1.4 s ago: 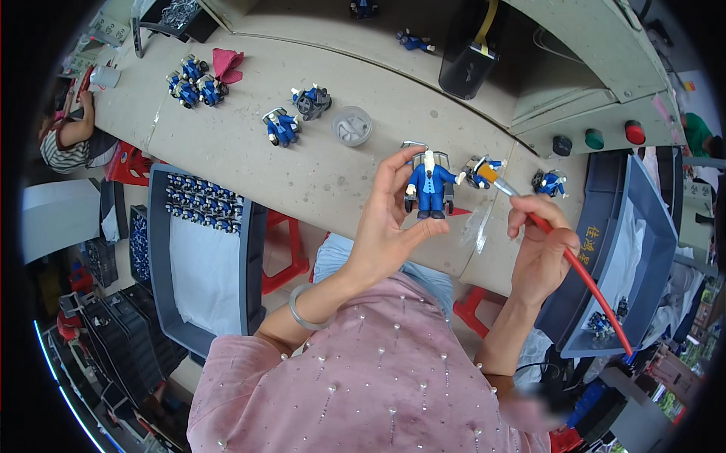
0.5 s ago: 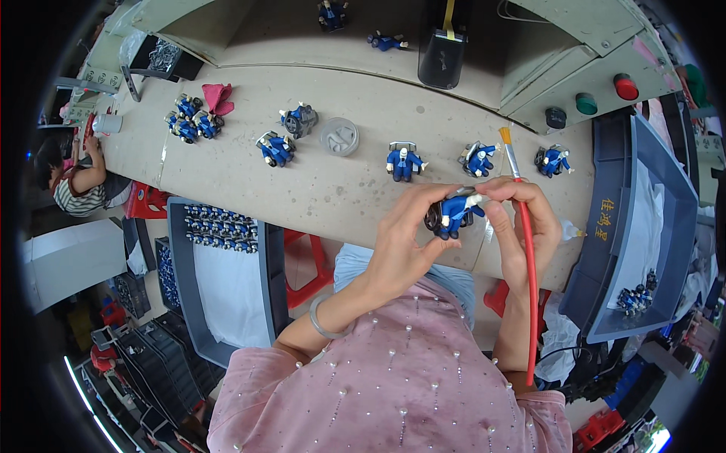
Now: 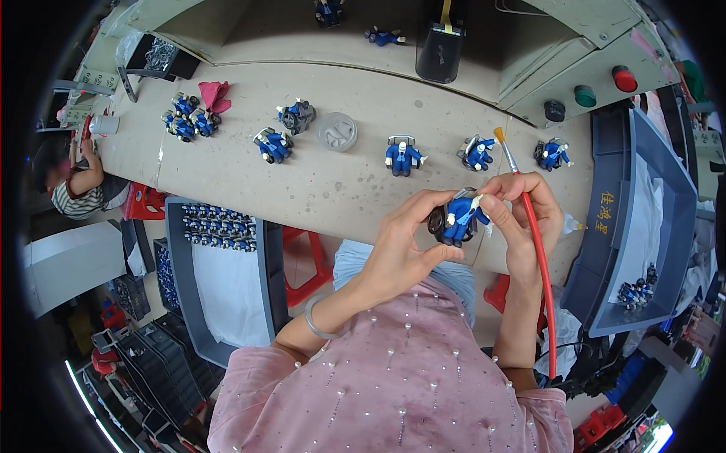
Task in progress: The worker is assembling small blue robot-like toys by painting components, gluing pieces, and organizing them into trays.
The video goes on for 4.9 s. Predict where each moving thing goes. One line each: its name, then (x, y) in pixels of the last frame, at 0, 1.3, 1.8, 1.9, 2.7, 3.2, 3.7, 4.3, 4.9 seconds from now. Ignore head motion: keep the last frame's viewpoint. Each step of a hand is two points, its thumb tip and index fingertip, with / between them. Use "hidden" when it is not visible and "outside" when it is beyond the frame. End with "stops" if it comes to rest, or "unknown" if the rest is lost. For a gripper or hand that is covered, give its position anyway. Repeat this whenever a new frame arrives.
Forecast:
red-handled paintbrush: (539, 249) (579, 237) (572, 258) (556, 255) (530, 245) (524, 240) (518, 248) (669, 308) (672, 351)
blue wheelchair figure toy: (457, 216) (446, 196) (446, 196) (447, 198) (451, 208) (445, 205) (409, 176) (271, 31) (294, 24)
left hand: (464, 255)/(458, 195) (452, 233)/(435, 177) (447, 230)/(433, 179) (450, 234)/(436, 181) (455, 241)/(442, 188) (446, 233)/(439, 183) (413, 184)/(408, 141) (282, 28)/(274, 20) (299, 25)/(283, 21)
right hand: (484, 201)/(504, 196) (549, 223)/(518, 211) (535, 206)/(527, 195) (520, 196)/(517, 187) (480, 198)/(485, 181) (476, 198)/(480, 180) (475, 204)/(485, 174) (684, 263)/(679, 250) (681, 314)/(646, 292)

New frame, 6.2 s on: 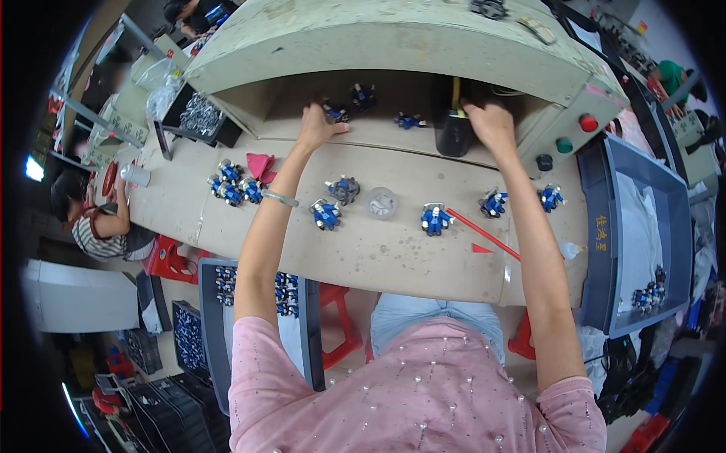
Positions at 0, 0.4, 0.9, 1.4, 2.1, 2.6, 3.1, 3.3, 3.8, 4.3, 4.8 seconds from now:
blue wheelchair figure toy: (335, 113) (341, 113) (342, 113) (340, 113) (366, 154) (388, 169) (398, 177) (403, 176) (401, 172) (397, 164) (402, 166)
small piece of yellow tape: hidden hidden hidden (465, 115) (479, 126) (426, 161) (432, 172) (438, 172) (435, 170) (409, 186) hidden
left hand: (343, 122)/(324, 98) (344, 126)/(343, 106) (345, 125)/(341, 104) (345, 123)/(338, 103) (367, 158)/(362, 138) (377, 163)/(390, 148) (386, 168)/(405, 156) (395, 169)/(407, 157) (399, 182)/(405, 157) (394, 182)/(400, 149) (397, 183)/(403, 148)
right hand: (466, 103)/(479, 109) (466, 99)/(483, 109) (467, 100)/(476, 103) (471, 121)/(482, 115) (486, 130)/(488, 120) (427, 164)/(433, 121) (435, 174)/(432, 164) (440, 172)/(440, 170) (439, 176)/(438, 166) (415, 185)/(445, 159) (409, 180)/(439, 153)

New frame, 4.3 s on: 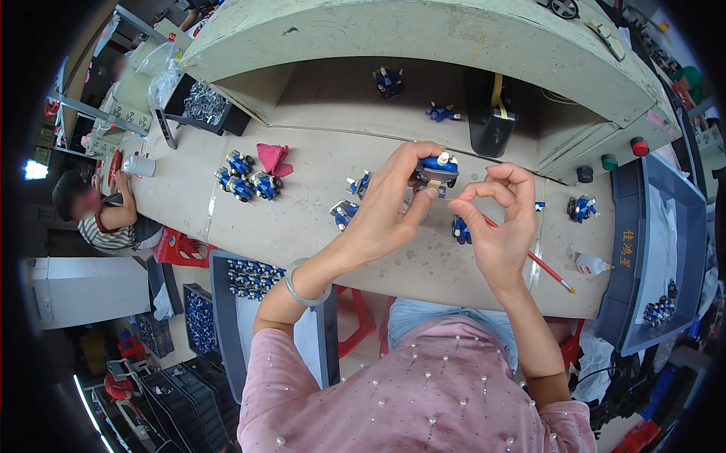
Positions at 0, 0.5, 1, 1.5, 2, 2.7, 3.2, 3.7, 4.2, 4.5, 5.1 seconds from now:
red-handled paintbrush: (531, 256) (531, 256) (531, 256) (531, 256) (531, 256) (531, 256) (534, 255) (642, 280) (606, 278) (599, 265) (609, 272)
blue wheelchair figure toy: (436, 173) (441, 175) (359, 111) (350, 84) (361, 87) stops
blue wheelchair figure toy: hidden hidden hidden hidden (673, 289) (684, 299) (475, 276) (483, 260) (484, 263) (487, 260) (495, 266)
left hand: (430, 193)/(441, 157) (435, 196)/(446, 158) (366, 113)/(365, 104) (355, 97)/(346, 66) (313, 142)/(314, 113) (540, 317)/(550, 272) (483, 283)/(489, 261) (489, 273)/(494, 248) (498, 282)/(493, 256) (504, 285)/(490, 253) (509, 288)/(495, 259)
right hand: (456, 201)/(492, 174) (448, 192)/(485, 164) (597, 232)/(615, 215) (674, 279)/(680, 269) (669, 291)/(674, 293) (680, 313)/(686, 293) (551, 282)/(555, 252) (597, 284)/(597, 278) (548, 269)/(551, 264) (543, 268)/(545, 264) (568, 255)/(567, 240)

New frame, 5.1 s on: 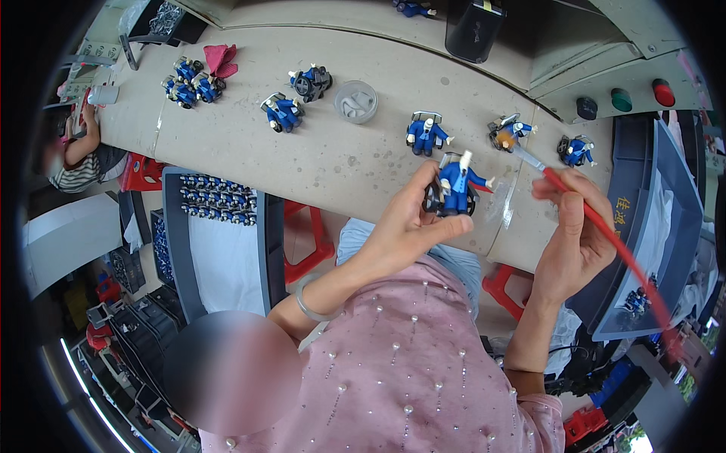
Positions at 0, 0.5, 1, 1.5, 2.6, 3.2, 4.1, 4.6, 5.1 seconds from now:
red-handled paintbrush: (607, 231) (539, 229) (548, 224) (537, 225) (587, 249) (539, 230) (528, 231) (519, 224) (524, 233)
blue wheelchair figure toy: (456, 187) (461, 201) (470, 198) (462, 189) (452, 176) (450, 176) (453, 179) (452, 195) (447, 180)
left hand: (470, 218)/(458, 179) (460, 230)/(464, 172) (467, 228)/(462, 176) (461, 224)/(445, 150) (459, 213)/(440, 149) (457, 217)/(438, 149) (465, 221)/(443, 148) (421, 179)/(459, 164) (452, 226)/(439, 150)
right hand: (557, 190)/(558, 169) (490, 189)/(507, 178) (504, 192)/(522, 187) (487, 197)/(510, 174) (539, 222)/(527, 203) (518, 184)/(514, 167) (488, 181)/(488, 174) (486, 190)/(494, 187) (483, 194)/(491, 177)

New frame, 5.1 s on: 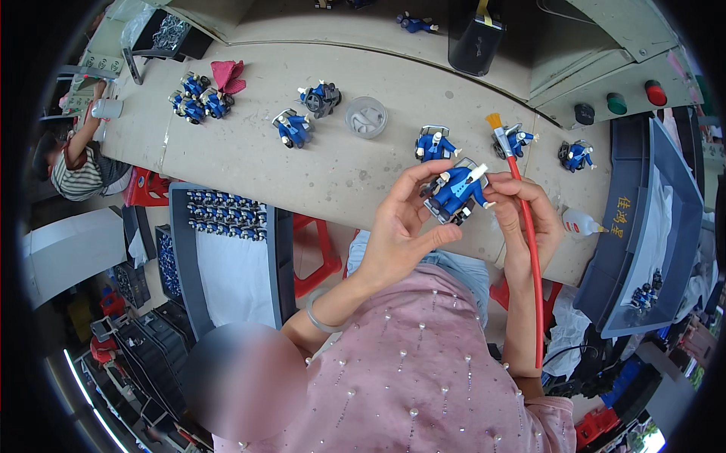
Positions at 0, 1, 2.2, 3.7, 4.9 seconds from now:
red-handled paintbrush: (531, 238) (523, 233) hidden (645, 301) (621, 268)
blue wheelchair figure toy: (457, 191) (457, 200) (209, 241) hidden (200, 237)
blue wheelchair figure toy: hidden hidden hidden (647, 292) (504, 221)
left hand: (464, 235)/(449, 163) (466, 241)/(440, 173) (209, 241)/(196, 240) (151, 215)/(140, 221) (502, 257)/(504, 200)
right hand: (491, 203)/(498, 186) (494, 202)/(497, 204) (632, 125)/(628, 114) (642, 298)/(651, 299) (616, 240)/(589, 191)

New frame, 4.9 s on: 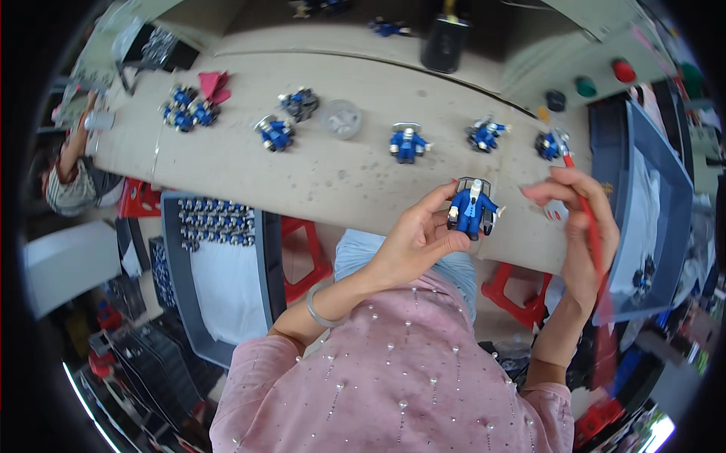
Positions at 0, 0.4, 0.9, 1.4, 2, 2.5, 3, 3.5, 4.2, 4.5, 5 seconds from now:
red-handled paintbrush: (594, 243) (549, 219) (570, 217) (552, 203) (504, 211) (502, 204) (503, 206) (500, 203) (489, 211) (502, 211) (517, 202)
blue wheelchair figure toy: (473, 208) (419, 190) (426, 193) (436, 202) (433, 203) (431, 207) (435, 204) (429, 206) (429, 209) (432, 206) (427, 198)
left hand: (473, 243)/(473, 189) (429, 220)/(418, 179) (439, 227)/(424, 176) (445, 237)/(436, 184) (397, 198)/(437, 177) (416, 205)/(449, 198) (431, 212)/(439, 179) (425, 213)/(438, 175) (406, 199)/(437, 191) (406, 201)/(437, 190) (391, 192)/(439, 185)
right hand: (583, 214)/(555, 171) (490, 218)/(475, 202) (494, 184)/(491, 183) (523, 172)/(510, 160) (458, 200)/(461, 178) (452, 189)/(457, 173) (460, 195)/(466, 190) (461, 198)/(468, 199) (440, 205)/(447, 203) (452, 198)/(460, 195) (489, 172)/(476, 158)

